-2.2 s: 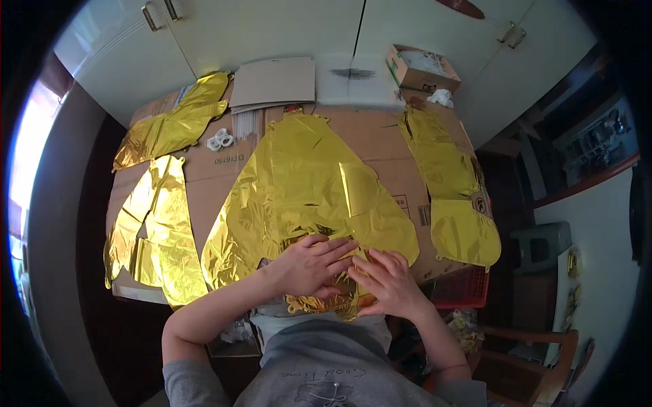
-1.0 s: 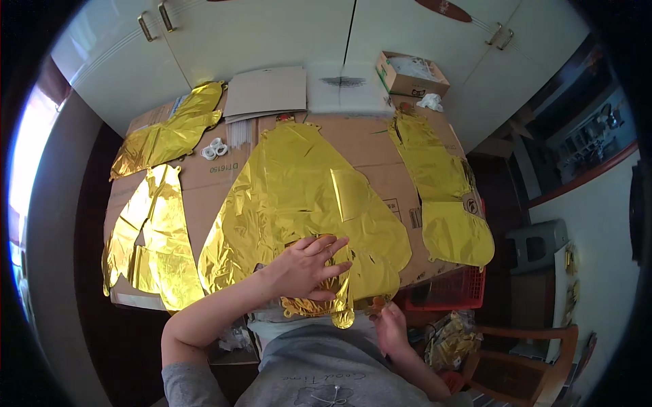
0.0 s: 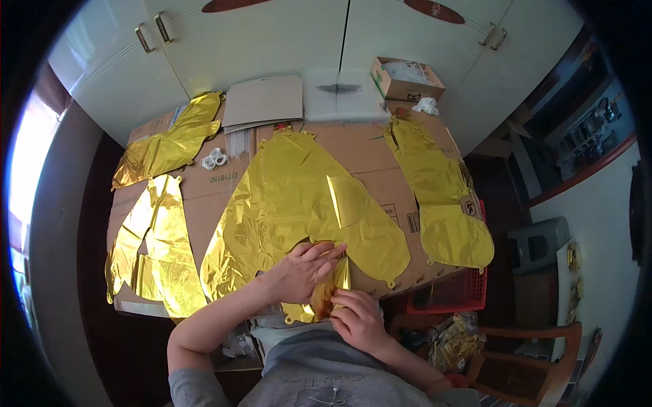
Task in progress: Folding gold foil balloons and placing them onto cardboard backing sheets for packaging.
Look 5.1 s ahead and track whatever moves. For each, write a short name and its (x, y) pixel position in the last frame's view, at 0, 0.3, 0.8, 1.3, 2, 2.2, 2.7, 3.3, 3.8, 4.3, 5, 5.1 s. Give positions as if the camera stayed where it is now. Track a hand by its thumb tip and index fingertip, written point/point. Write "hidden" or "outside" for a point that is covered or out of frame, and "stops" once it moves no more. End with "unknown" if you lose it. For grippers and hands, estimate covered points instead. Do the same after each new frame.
left hand: (325, 294)/(336, 258) (320, 282)/(339, 250) (328, 294)/(339, 256) (323, 283)/(338, 256) (326, 291)/(337, 260) (325, 291)/(335, 260) (321, 271)/(337, 254) (324, 279)/(345, 261) (328, 281)/(343, 262) (331, 295)/(342, 248) stops
right hand: (333, 318)/(334, 312) (334, 317)/(333, 313) (344, 323)/(362, 285) (331, 314)/(336, 285) (366, 305)/(383, 284) (358, 313)/(368, 298) (330, 318)/(327, 308) (329, 322)/(323, 311) (347, 303)/(346, 291) (356, 306)/(349, 295) (357, 309)/(351, 307) (357, 311)/(352, 309)

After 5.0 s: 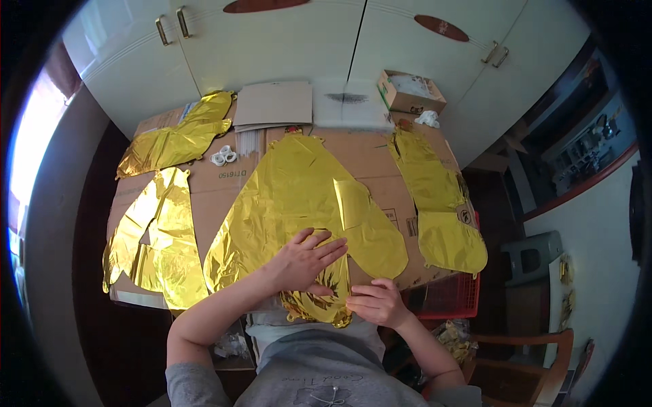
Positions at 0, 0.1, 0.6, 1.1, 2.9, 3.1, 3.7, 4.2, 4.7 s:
large gold foil balloon: (305, 224) (304, 224) (299, 222) (300, 222) (299, 223) (299, 224) (300, 227) (301, 222) (291, 219)
left hand: (330, 294)/(344, 246) (331, 293)/(344, 245) (332, 291)/(345, 244) (335, 292)/(347, 247) (327, 279)/(328, 230) (328, 282)/(328, 231) (328, 280)/(328, 229) (328, 280)/(326, 229) (308, 272)/(320, 231)
right hand: (356, 308)/(351, 305) (355, 310)/(352, 307) (362, 225)/(365, 206) (363, 197)/(355, 198) (343, 242)/(342, 209) (347, 249)/(345, 216) (373, 257)/(384, 227) (391, 261)/(403, 226) (305, 286)/(296, 262)

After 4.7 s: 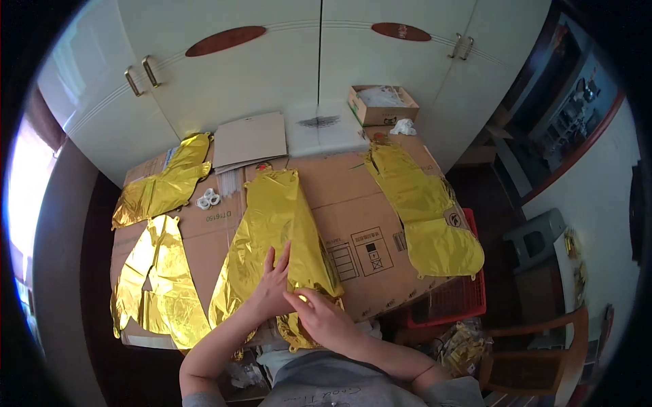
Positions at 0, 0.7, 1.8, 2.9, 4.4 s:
left hand: (305, 300)/(310, 259) (318, 301)/(309, 254) (304, 234)/(293, 208) (295, 221)/(284, 215) (294, 231)/(297, 219)
right hand: (302, 315)/(289, 294) (373, 263)/(364, 249) (329, 298)/(314, 283) stops

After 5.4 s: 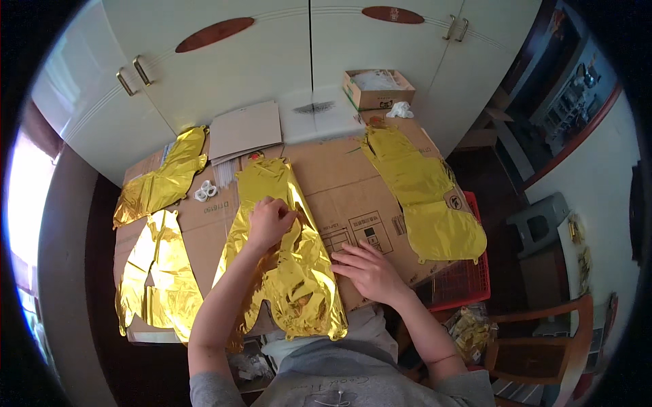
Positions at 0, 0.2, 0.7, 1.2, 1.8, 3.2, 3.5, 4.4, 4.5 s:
left hand: (293, 215)/(284, 214) (293, 215)/(284, 215) (295, 217)/(285, 214) (293, 217)/(285, 206) (320, 231)/(312, 198) (327, 227)/(317, 186) (326, 280)/(326, 250) (334, 308)/(335, 278) (335, 307)/(335, 278)
right hand: (349, 273)/(335, 266) (346, 274)/(332, 268) (346, 273)/(331, 266) (345, 275)/(334, 269) (343, 280)/(333, 271) (344, 282)/(335, 272) (344, 283)/(334, 271) (339, 263)/(330, 251) (336, 259)/(330, 246)

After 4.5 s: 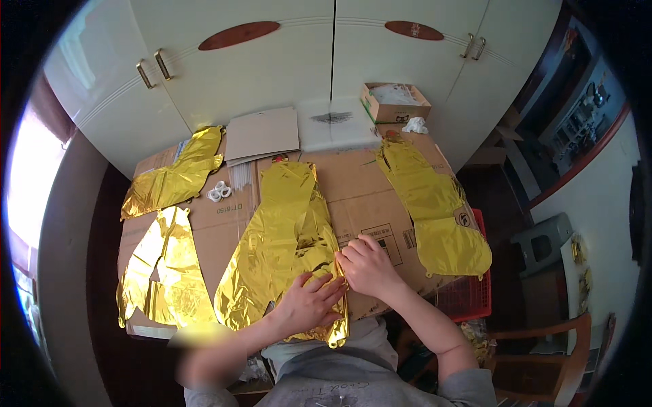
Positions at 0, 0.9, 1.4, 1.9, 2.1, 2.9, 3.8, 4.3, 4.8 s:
right hand: (346, 268)/(341, 255) (337, 241)/(337, 232) (322, 252)/(323, 229) (323, 238)/(330, 214) (316, 237)/(321, 211) (312, 221)/(326, 196) (312, 205)/(325, 185) (325, 190)/(330, 169) (338, 261)/(332, 234)

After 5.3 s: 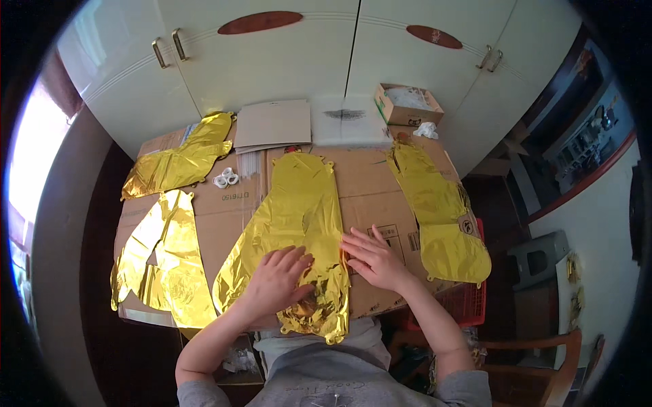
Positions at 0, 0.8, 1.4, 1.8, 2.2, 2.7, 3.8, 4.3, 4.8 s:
left hand: (310, 287)/(310, 256) (301, 285)/(284, 266) (297, 278)/(289, 272) (303, 278)/(293, 274) (306, 279)/(297, 274) (298, 278)/(292, 272) (332, 271)/(337, 241) (335, 256)/(340, 219) (330, 258)/(329, 222)
right hand: (348, 265)/(341, 245) (345, 302)/(350, 263) (345, 302)/(344, 269) (345, 302)/(344, 272) (345, 302)/(345, 273) (360, 287)/(348, 274) (356, 289)/(348, 277) (356, 289)/(347, 277) (350, 287)/(352, 276)

